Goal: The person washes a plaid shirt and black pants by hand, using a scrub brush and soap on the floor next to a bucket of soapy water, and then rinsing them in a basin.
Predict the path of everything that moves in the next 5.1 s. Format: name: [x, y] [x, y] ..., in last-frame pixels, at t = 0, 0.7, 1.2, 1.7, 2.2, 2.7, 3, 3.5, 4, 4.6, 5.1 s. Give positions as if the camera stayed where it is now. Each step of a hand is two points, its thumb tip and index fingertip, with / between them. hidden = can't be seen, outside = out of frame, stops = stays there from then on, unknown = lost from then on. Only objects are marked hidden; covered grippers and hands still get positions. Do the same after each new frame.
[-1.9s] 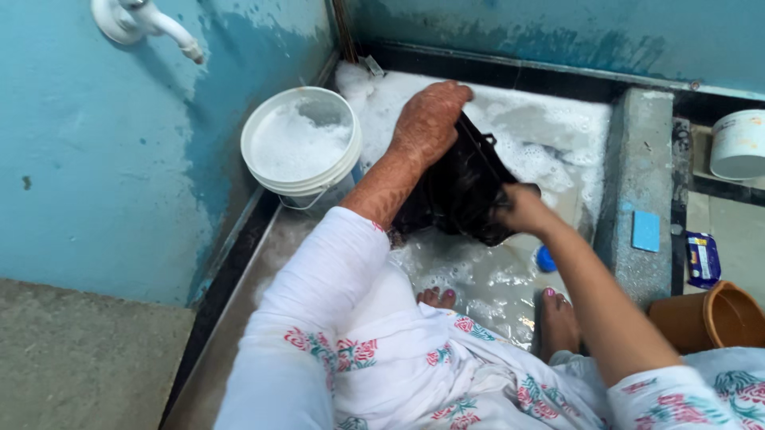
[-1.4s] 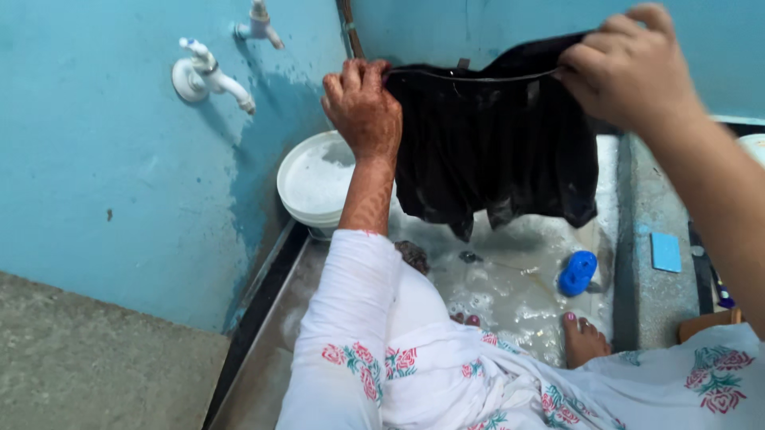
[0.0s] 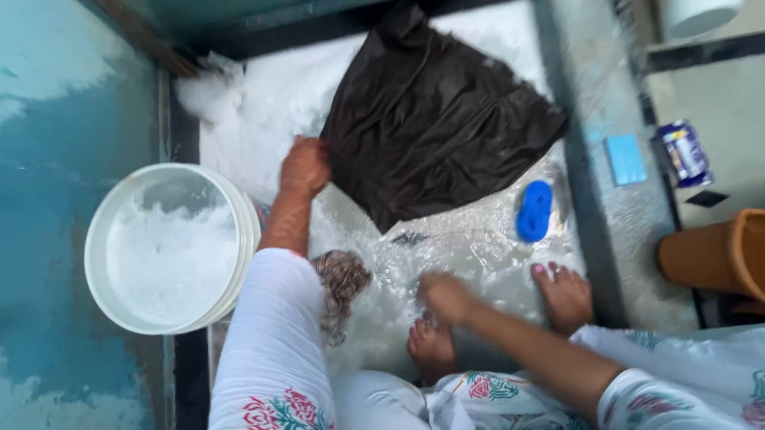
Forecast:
black shorts: [436, 125] [397, 124] [269, 163] [269, 163] [414, 147] [428, 153] [437, 149] [427, 149] [423, 159] stops
light blue soap bar: [625, 159] [586, 138] [384, 209] [311, 235] [360, 191] [468, 130] [385, 175] [372, 187] [399, 146] [435, 91] [441, 105]
left hand: [322, 158]/[324, 149] [375, 243]/[367, 222] [271, 219]/[239, 208] [201, 176]/[238, 163] [391, 259]/[391, 246] [394, 271]/[399, 253] [381, 276]/[386, 259] [383, 271]/[383, 261] [383, 273]/[383, 264] [381, 276]/[381, 269] [376, 280]/[378, 269]
right hand: [430, 297]/[425, 293] [593, 172]/[607, 150] [435, 213]/[423, 193] [383, 201]/[367, 205] [400, 227]/[386, 212] [496, 164]/[494, 149] [406, 217]/[403, 204] [392, 220]/[390, 215] [468, 184]/[466, 172] [460, 128]/[454, 115] [455, 157]/[448, 143]

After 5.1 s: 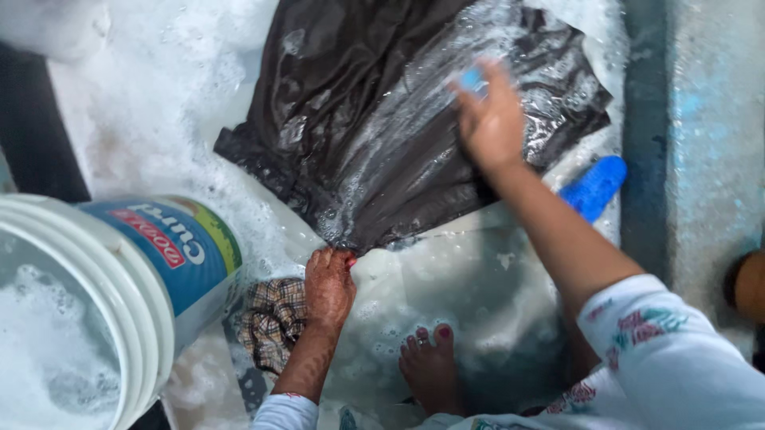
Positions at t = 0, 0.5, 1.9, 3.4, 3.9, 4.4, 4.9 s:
black shorts: [412, 119] [373, 105] [403, 123] [385, 155] [396, 155] [394, 125] [405, 144]
light blue soap bar: [471, 80] [447, 170] [377, 152] outside [324, 114] [339, 239] [427, 119]
left hand: [346, 268]/[348, 256] [392, 278]/[394, 272] [387, 295]/[375, 269] [351, 283]/[331, 268] [345, 282]/[321, 266] [375, 286]/[369, 259] [345, 280]/[360, 258]
right hand: [454, 107]/[445, 85] [453, 188]/[432, 171] [386, 174]/[375, 154] [307, 13]/outside [327, 134]/[334, 104] [342, 252]/[322, 246] [426, 130]/[426, 125]

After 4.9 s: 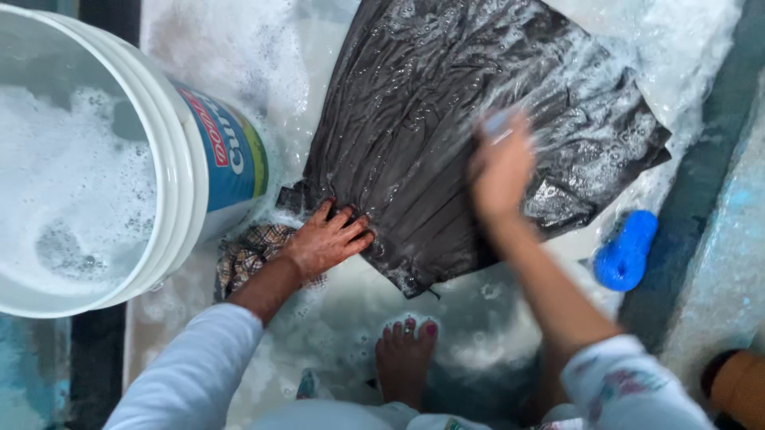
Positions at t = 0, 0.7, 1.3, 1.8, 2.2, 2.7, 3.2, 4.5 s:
black shorts: [466, 137] [583, 134] [698, 97] [465, 126] [465, 116] [463, 119] [442, 110] [448, 124]
light blue soap bar: [495, 123] [619, 282] [603, 273] [508, 237] [431, 161] [327, 197] [454, 30] [642, 91]
left hand: [347, 246]/[369, 231] [586, 127]/[596, 119] [566, 10]/outside [353, 222]/[330, 207] [343, 233]/[343, 214] [354, 238]/[349, 226] [358, 231]/[336, 199] [370, 248]/[328, 186]
right hand: [490, 133]/[491, 129] [553, 273]/[580, 246] [550, 257]/[572, 236] [494, 224]/[507, 201] [440, 175]/[415, 154] [329, 211]/[317, 200] [448, 49]/[456, 28] [644, 129]/[632, 99]

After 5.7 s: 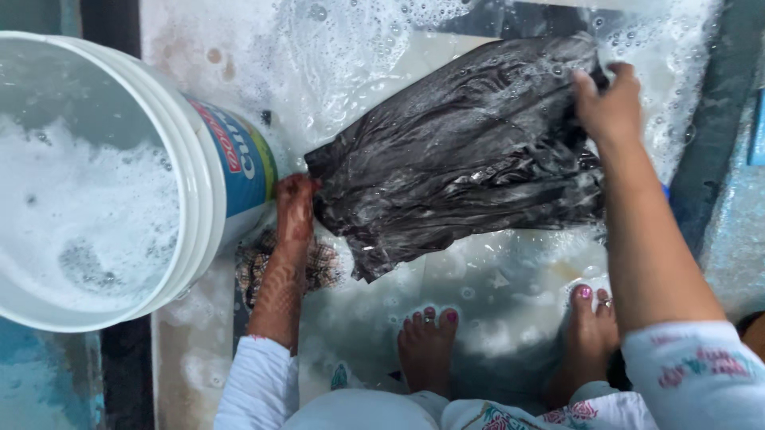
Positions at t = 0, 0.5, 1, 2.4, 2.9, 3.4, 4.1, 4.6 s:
black shorts: [466, 149] [489, 213] [453, 113] [482, 137] [463, 157] [454, 159] [444, 162] [467, 154]
blue scrub brush: [665, 193] [665, 193] [665, 193] [400, 229] [609, 163] [517, 185] [542, 131] [407, 185]
left hand: [309, 178]/[304, 174] [365, 219]/[369, 213] [318, 168]/[298, 154] [379, 250]/[371, 255] [374, 251]/[363, 264] [358, 269]/[344, 276] [368, 277]/[322, 206] [362, 283]/[327, 204]
right hand: [577, 80]/[613, 71] [614, 170]/[627, 158] [593, 39]/[621, 4] [413, 245]/[418, 235] [593, 178]/[608, 170] [510, 204]/[516, 200] [551, 152]/[553, 142] [428, 200]/[428, 196]

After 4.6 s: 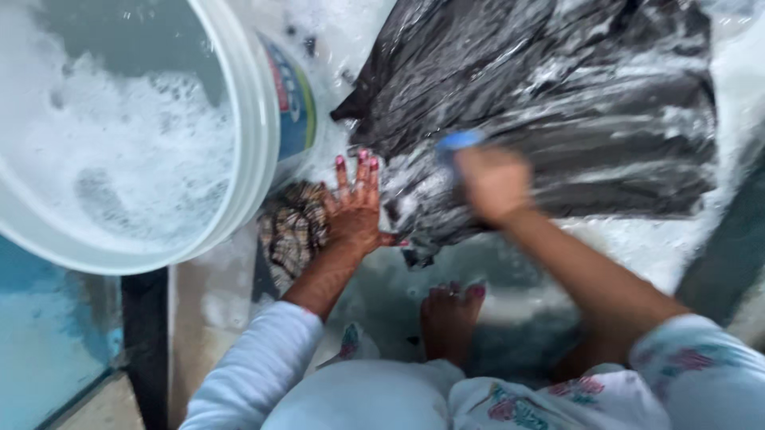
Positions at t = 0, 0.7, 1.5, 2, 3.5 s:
black shorts: [532, 119] [523, 107] [517, 92] [510, 88] [488, 96]
blue scrub brush: [461, 148] [516, 72] outside outside outside
left hand: [398, 246]/[371, 160] [402, 244]/[372, 158] [409, 211]/[375, 153] [374, 164]/[339, 114] [403, 190]/[368, 154]
right hand: [480, 166]/[481, 162] [527, 97]/[530, 86] outside [476, 38]/[473, 31] outside

